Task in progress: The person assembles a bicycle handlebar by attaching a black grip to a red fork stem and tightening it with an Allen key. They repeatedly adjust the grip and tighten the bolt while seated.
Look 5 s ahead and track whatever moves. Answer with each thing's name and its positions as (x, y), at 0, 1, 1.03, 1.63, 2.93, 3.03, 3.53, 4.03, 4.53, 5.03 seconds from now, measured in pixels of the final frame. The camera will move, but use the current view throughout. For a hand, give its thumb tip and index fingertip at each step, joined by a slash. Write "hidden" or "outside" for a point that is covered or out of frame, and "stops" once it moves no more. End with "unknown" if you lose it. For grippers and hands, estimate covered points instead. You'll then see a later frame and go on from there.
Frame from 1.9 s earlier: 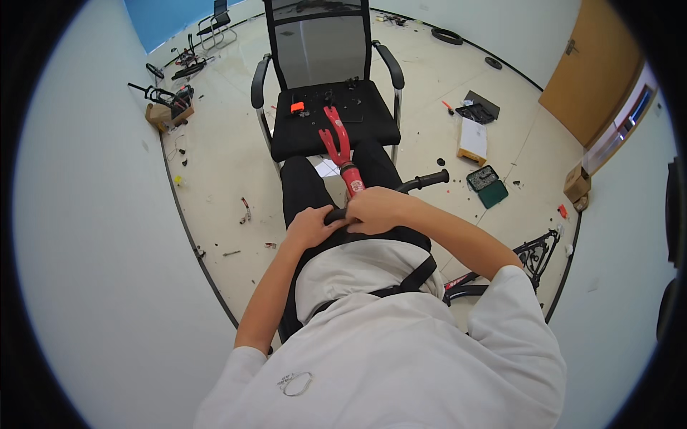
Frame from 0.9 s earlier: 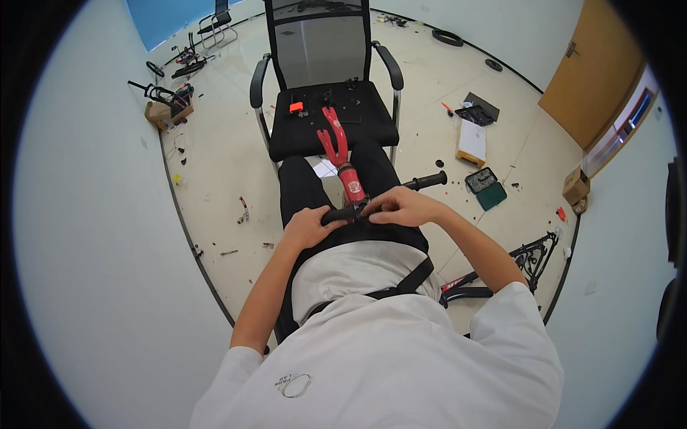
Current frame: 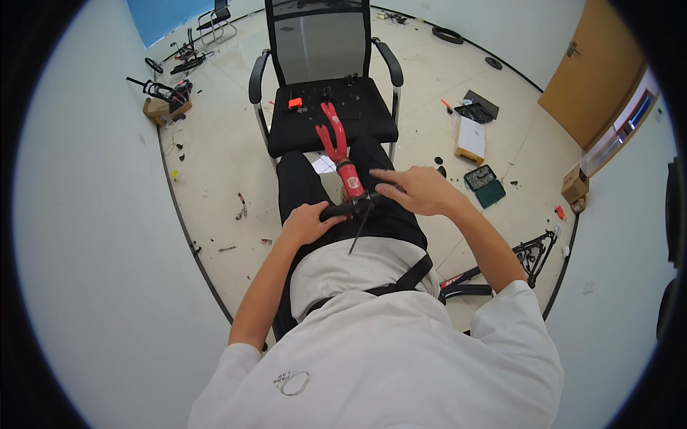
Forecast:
black Allen key: (360, 231) (389, 185) (387, 185) (371, 233) (385, 185) (386, 182) (387, 188) (384, 188) (385, 197) (353, 226)
right hand: (379, 190)/(377, 176) (424, 157)/(427, 148) (419, 162)/(420, 151) (381, 226)/(371, 221) (398, 198)/(402, 192) (399, 200)/(401, 193) (395, 191)/(393, 179) (401, 203)/(395, 186) (388, 203)/(386, 194) (373, 211)/(374, 206)

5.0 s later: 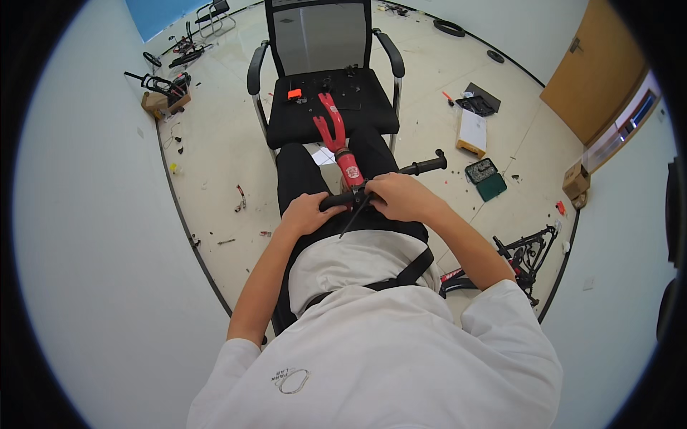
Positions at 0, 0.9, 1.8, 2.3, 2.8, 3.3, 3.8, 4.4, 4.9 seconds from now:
red bicycle fork with black handlebar: (352, 173) (351, 172) (350, 169) (352, 171) (351, 168) (352, 172) (352, 170) (344, 161) (354, 170)
black Allen key: (353, 218) (327, 202) (331, 212) (350, 198) (355, 206) (377, 172) (352, 204) (341, 187) (386, 196)
left hand: (345, 208)/(326, 207) (344, 208)/(326, 206) (343, 207)/(325, 207) (327, 213)/(325, 202) (347, 203)/(331, 202) (343, 207)/(329, 203) (339, 206)/(328, 201) (342, 210)/(327, 206) (348, 207)/(331, 205)
right hand: (374, 202)/(374, 197) (358, 199)/(358, 194) (358, 203)/(352, 193) (315, 231)/(327, 224) (345, 246)/(351, 236) (393, 161)/(390, 160) (339, 243)/(340, 241) (349, 183)/(339, 182) (398, 203)/(394, 202)

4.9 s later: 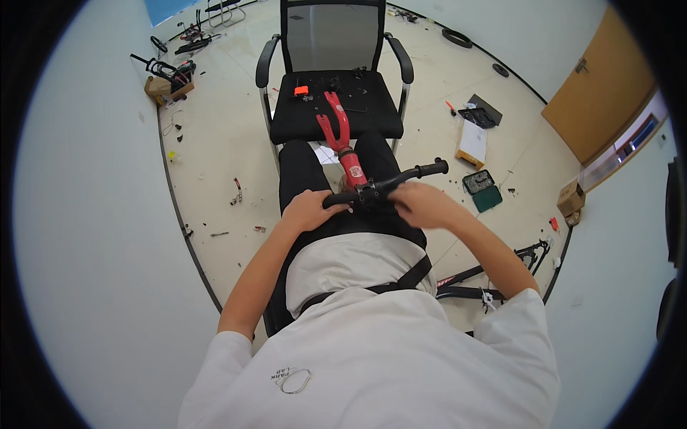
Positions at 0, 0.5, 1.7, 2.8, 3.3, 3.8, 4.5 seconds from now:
black Allen key: (386, 199) hidden hidden (334, 231) (337, 175) (327, 206) hidden
right hand: (398, 207)/(394, 206) (359, 224)/(364, 220) (365, 215)/(361, 211) (341, 211)/(341, 208) (353, 191)/(351, 188) (353, 200)/(348, 190) (347, 211)/(347, 208)

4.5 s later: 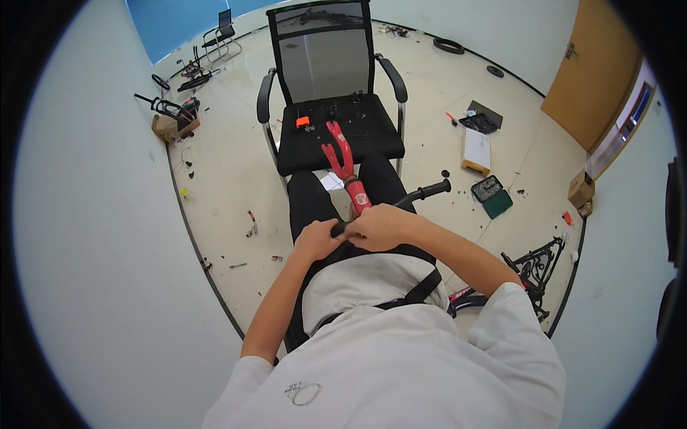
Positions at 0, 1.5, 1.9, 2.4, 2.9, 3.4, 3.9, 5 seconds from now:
black Allen key: hidden hidden (398, 247) (393, 249) (388, 251) (383, 253) hidden hidden
right hand: (358, 236)/(358, 233) (373, 218)/(379, 215) (375, 229)/(376, 230) (375, 226)/(370, 228) (389, 220)/(385, 220) (384, 229)/(374, 234) (381, 232)/(369, 231) (372, 223)/(377, 216)

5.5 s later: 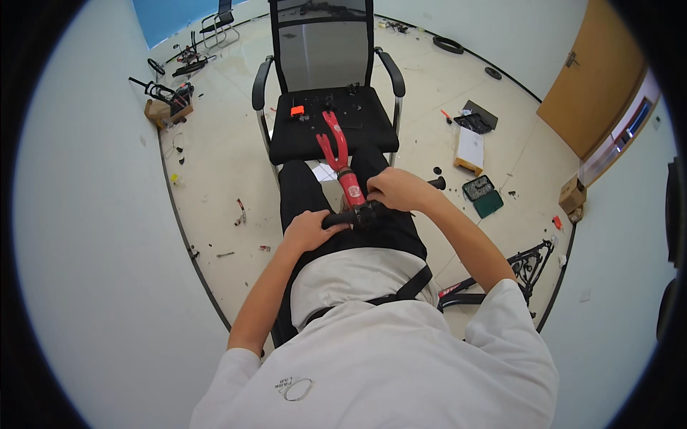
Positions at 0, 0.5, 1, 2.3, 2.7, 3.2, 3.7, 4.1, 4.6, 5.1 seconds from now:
red bicycle fork with black handlebar: (353, 191) (354, 192) (351, 190) (352, 189) (347, 177) (354, 190) stops
black Allen key: hidden hidden hidden (373, 175) hidden hidden hidden hidden (378, 215) (383, 209)
left hand: (347, 227)/(326, 225) (348, 226)/(326, 225) (347, 227)/(325, 226) (346, 223)/(326, 223) (346, 224)/(333, 213) (349, 225)/(332, 223) stops
right hand: (371, 198)/(375, 194) (370, 199)/(376, 196) (368, 202)/(369, 200) (368, 157)/(369, 141) (303, 211)/(308, 201) (375, 233)/(374, 226) (348, 176)/(358, 178) (310, 216)/(320, 213) (365, 253)/(377, 252) (377, 240)/(390, 244)

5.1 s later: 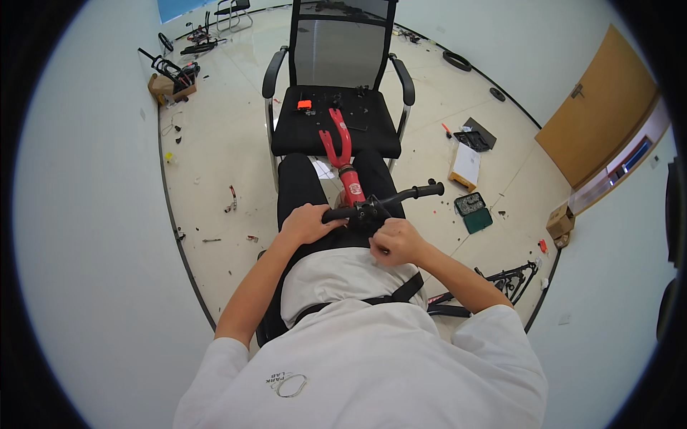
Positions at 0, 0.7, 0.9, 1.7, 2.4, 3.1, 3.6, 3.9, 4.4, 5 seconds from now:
black Allen key: (383, 212) (380, 206) (379, 201) (380, 183) (376, 193) (370, 205) (369, 193) (375, 185) (363, 171) hidden
left hand: (347, 224)/(327, 220) (347, 222)/(326, 220) (348, 221)/(326, 218) (346, 219)/(326, 218) (341, 228)/(324, 222) (344, 227)/(324, 223) (344, 218)/(326, 215) (346, 211)/(327, 211) (335, 215)/(320, 214) (329, 223)/(332, 213)
right hand: (374, 243)/(386, 247) (380, 211)/(386, 198) (381, 206)/(389, 207) (388, 169)/(396, 177) (310, 200)/(319, 201) (359, 231)/(372, 241) (372, 202)/(368, 218) (406, 183)/(399, 208) (386, 134)/(384, 148) (320, 223)/(333, 223)

